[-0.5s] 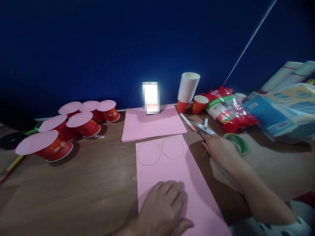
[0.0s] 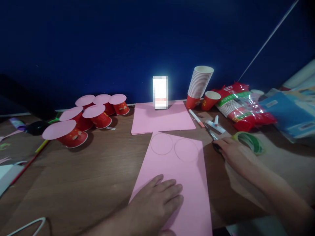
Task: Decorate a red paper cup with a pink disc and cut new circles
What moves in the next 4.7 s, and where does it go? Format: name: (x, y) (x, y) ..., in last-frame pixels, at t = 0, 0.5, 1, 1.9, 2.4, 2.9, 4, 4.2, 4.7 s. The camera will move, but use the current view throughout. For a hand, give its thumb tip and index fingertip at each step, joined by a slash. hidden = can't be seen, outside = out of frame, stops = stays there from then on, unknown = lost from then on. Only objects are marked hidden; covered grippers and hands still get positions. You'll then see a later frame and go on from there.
black-handled scissors: (214, 140) (214, 141) (214, 148) (218, 168) (228, 170) (210, 167) (206, 162) stops
pink paper sheet: (173, 184) (158, 186) (158, 186) (160, 158) (159, 159) (158, 161) stops
left hand: (177, 235)/(187, 199) (151, 182)/(142, 157) (140, 174)/(137, 150) (143, 139)/(142, 141) (140, 140)/(141, 139) (141, 141)/(143, 141) (140, 141)/(143, 138) stops
right hand: (222, 147)/(215, 145) (219, 147)/(217, 145) (219, 153)/(212, 143) (215, 173)/(206, 164) (226, 180)/(218, 172) (214, 179)/(205, 171) (209, 171)/(203, 168) (208, 170)/(204, 169) (208, 170)/(199, 165)

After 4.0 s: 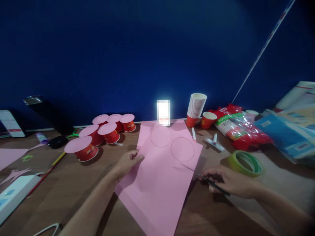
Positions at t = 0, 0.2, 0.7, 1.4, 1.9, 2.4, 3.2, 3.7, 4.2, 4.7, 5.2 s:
black-handled scissors: (204, 179) (204, 179) (204, 177) (200, 175) (200, 175) (201, 176) (204, 174) (197, 173) (192, 171) stops
right hand: (207, 188)/(203, 186) (207, 187)/(203, 186) (206, 187)/(199, 183) (201, 184)/(197, 183) (202, 183)/(194, 181) (202, 185)/(195, 181) (209, 184)/(202, 180) (199, 181)/(196, 181) (192, 179)/(192, 181) (192, 179)/(189, 180) (192, 179)/(188, 180)

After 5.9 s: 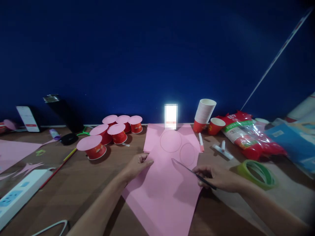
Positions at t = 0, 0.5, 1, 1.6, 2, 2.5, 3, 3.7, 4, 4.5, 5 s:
black-handled scissors: (196, 175) (197, 175) (196, 175) (197, 175) (197, 174) (196, 174) (191, 172) (189, 171) (189, 171) (185, 170) (183, 168)
right hand: (196, 183)/(192, 179) (198, 184)/(192, 178) (196, 184)/(190, 178) (198, 183)/(191, 179) (197, 182)/(192, 180) (196, 183)/(192, 181) (190, 180)/(188, 179) (189, 179)/(188, 179) (189, 179)/(187, 178) (185, 178)/(183, 178) (182, 175)/(182, 176)

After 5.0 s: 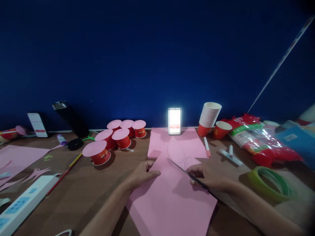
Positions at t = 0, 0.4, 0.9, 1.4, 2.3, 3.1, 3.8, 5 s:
black-handled scissors: (190, 175) (189, 175) (186, 173) (183, 172) (202, 152) (208, 151) (199, 157) (216, 149)
pink paper sheet: (171, 195) (171, 196) (171, 200) (170, 200) (172, 198) (145, 158) (145, 158) (135, 167)
left hand: (162, 173)/(162, 172) (162, 172)/(162, 173) (162, 173)/(162, 173) (161, 173)/(160, 174) (159, 167)/(159, 165) (131, 150)/(128, 149) (162, 171)/(163, 160) (175, 157)/(170, 150)
right hand: (189, 183)/(189, 184) (190, 183)/(189, 185) (184, 179)/(181, 177) (180, 177)/(179, 175) (197, 155)/(194, 150) (202, 155)/(202, 149) (202, 163)/(199, 154) (211, 155)/(208, 147)

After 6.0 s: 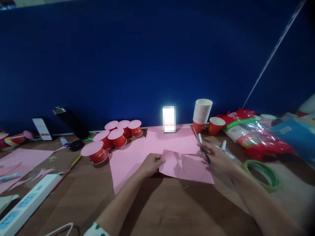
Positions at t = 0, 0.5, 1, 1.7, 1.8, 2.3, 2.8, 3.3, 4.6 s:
black-handled scissors: (202, 147) (192, 173) (187, 171) (184, 165) (184, 166) (185, 164) stops
pink paper piece with traced circle: (185, 167) (164, 139) (163, 137) (168, 144) (168, 144) (169, 145) (166, 147) (161, 149) (165, 151)
left hand: (168, 160)/(164, 165) (151, 147)/(147, 154) (149, 145)/(144, 153) (155, 149)/(151, 157) (156, 149)/(152, 157) (155, 149)/(153, 156) (156, 150)/(153, 156) (156, 150)/(154, 157) (159, 151)/(154, 160)
right hand: (198, 151)/(196, 144) (187, 178)/(183, 170) (181, 174)/(178, 168) (180, 170)/(178, 164) (180, 170)/(178, 164) (180, 168)/(179, 164) stops

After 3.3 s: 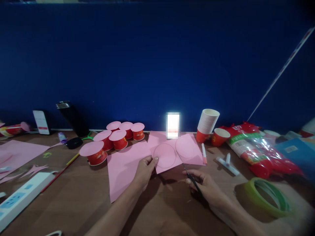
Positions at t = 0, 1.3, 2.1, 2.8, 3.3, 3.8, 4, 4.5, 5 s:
black-handled scissors: (190, 176) (190, 174) (191, 172) (192, 172) (193, 168) (196, 163) (196, 164) (184, 173) (183, 180)
pink paper piece with traced circle: (165, 157) (169, 159) (172, 163) (174, 164) (172, 162) (163, 161) (159, 157) (156, 155) (157, 155)
left hand: (160, 157)/(156, 164) (162, 159)/(156, 167) (166, 162)/(159, 170) (168, 163)/(161, 172) (166, 162)/(160, 169) (162, 160)/(159, 158) (158, 157)/(155, 159) (155, 157)/(153, 158) (155, 156)/(154, 155)
right hand: (185, 179)/(182, 174) (186, 178)/(183, 174) (187, 176)/(184, 175) (188, 175)/(184, 171) (190, 171)/(187, 169) (195, 169)/(196, 158) (199, 171)/(197, 162) (196, 181)/(187, 172) (194, 189)/(186, 175)

